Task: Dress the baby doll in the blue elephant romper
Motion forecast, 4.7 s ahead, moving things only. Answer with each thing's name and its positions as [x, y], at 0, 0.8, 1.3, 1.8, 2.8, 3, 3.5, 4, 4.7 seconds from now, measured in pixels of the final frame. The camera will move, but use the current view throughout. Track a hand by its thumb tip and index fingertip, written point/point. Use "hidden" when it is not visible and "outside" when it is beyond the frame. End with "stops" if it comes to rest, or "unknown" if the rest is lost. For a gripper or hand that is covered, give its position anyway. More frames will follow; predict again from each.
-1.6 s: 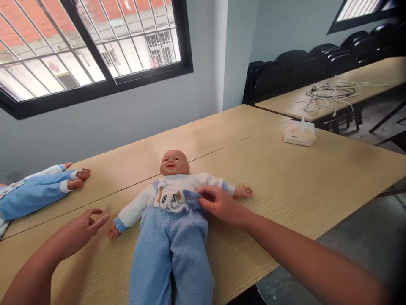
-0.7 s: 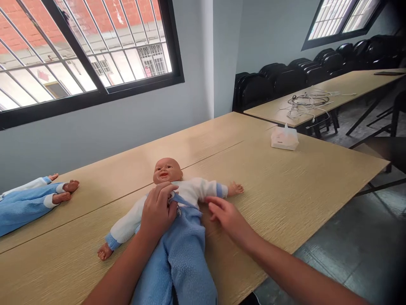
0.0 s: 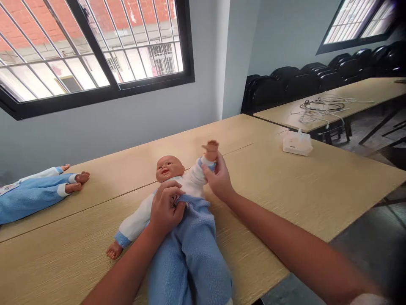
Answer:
baby doll: [180, 212] [179, 212] [179, 212] [189, 213] [183, 219] [183, 219] [185, 223] [184, 220] [174, 221]
blue elephant romper: [185, 239] [182, 238] [183, 241] [190, 243] [189, 252] [190, 252] [189, 259] [179, 253] [167, 253]
left hand: [181, 196]/[182, 193] [185, 188]/[179, 188] [186, 203]/[193, 198] [200, 214]/[207, 205] [211, 224]/[214, 215] [206, 220]/[213, 211] [206, 227]/[215, 225] [178, 210]/[179, 198] [166, 196]/[162, 185]
right hand: [204, 165]/[205, 153] [194, 197]/[190, 189] [195, 186]/[194, 192] [215, 191]/[219, 196] [205, 186]/[208, 190] [204, 186]/[206, 189] [202, 177]/[205, 183] [199, 181]/[200, 186] [193, 206]/[196, 205]

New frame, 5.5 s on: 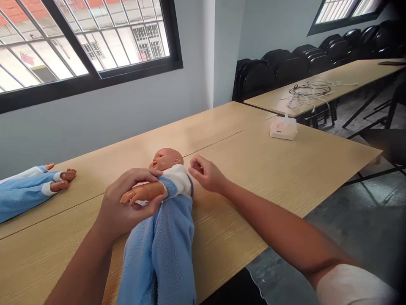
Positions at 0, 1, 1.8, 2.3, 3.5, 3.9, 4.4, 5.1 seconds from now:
baby doll: [166, 206] [169, 204] [165, 203] [169, 209] [163, 214] [154, 231] [162, 222] [160, 222]
blue elephant romper: [162, 236] [169, 231] [164, 231] [172, 228] [167, 229] [163, 242] [169, 231] [164, 238]
left hand: [160, 192]/[156, 180] [176, 187]/[167, 176] [161, 182]/[152, 170] [202, 203]/[208, 197] outside outside outside outside
right hand: [187, 175]/[191, 175] [182, 188]/[186, 191] [183, 184]/[186, 188] [190, 181]/[195, 188] outside outside outside [209, 299]/[204, 294]

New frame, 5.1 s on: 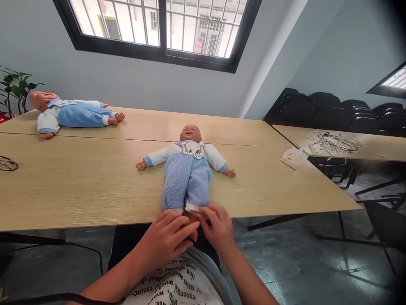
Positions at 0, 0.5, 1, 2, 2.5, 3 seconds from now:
blue elephant romper: [187, 175] [186, 176] [186, 176] [188, 180] [189, 179] [188, 184]
left hand: [189, 237]/[196, 226] [188, 233]/[188, 231] [183, 233]/[183, 227] [191, 233]/[190, 234] [190, 243]/[196, 229] [165, 158]/[166, 151]
right hand: [202, 213]/[200, 209] [204, 222]/[202, 220] [199, 219]/[196, 223] [229, 171]/[229, 172] [211, 151]/[208, 152] [208, 152]/[208, 153]

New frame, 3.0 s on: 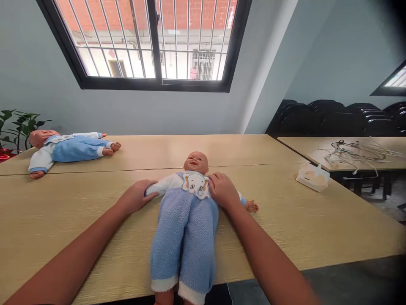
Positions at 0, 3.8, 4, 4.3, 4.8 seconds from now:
baby doll: [190, 203] [255, 144] stops
blue elephant romper: [187, 223] [243, 143] stops
baby doll: [65, 148] [69, 141] [70, 141] [78, 143] [105, 149]
blue elephant romper: [76, 149] [78, 143] [79, 143] [87, 145] [116, 153]
left hand: [159, 192]/[160, 182] [115, 148]/[105, 144] [118, 149]/[107, 146] [119, 154]/[115, 150] [144, 178]/[142, 168]

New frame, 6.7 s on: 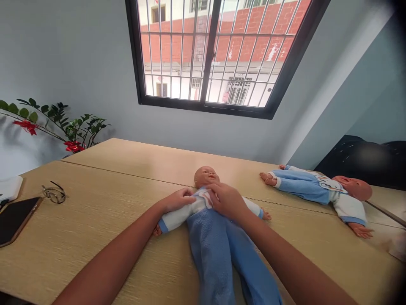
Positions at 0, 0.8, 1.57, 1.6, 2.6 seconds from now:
baby doll: [211, 219] [220, 223] [223, 218] [223, 218] [223, 208]
blue elephant romper: [218, 237] [226, 245] [227, 246] [227, 246] [223, 221]
left hand: [196, 199]/[193, 198] [198, 209]/[190, 208] [219, 232]/[211, 234] [219, 232]/[211, 234] [226, 187]/[234, 187]
right hand: [210, 190]/[205, 191] [204, 190]/[200, 193] [203, 185]/[206, 184] [202, 185]/[205, 184] [240, 200]/[240, 199]

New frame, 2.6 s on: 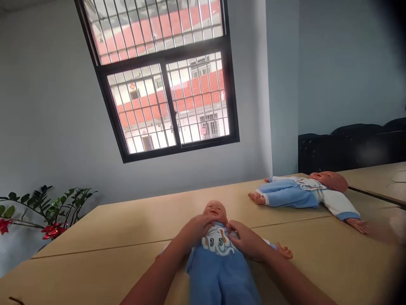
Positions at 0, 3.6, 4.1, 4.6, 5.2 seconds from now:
baby doll: [218, 252] [199, 249] stops
blue elephant romper: [219, 271] hidden [182, 203] outside outside

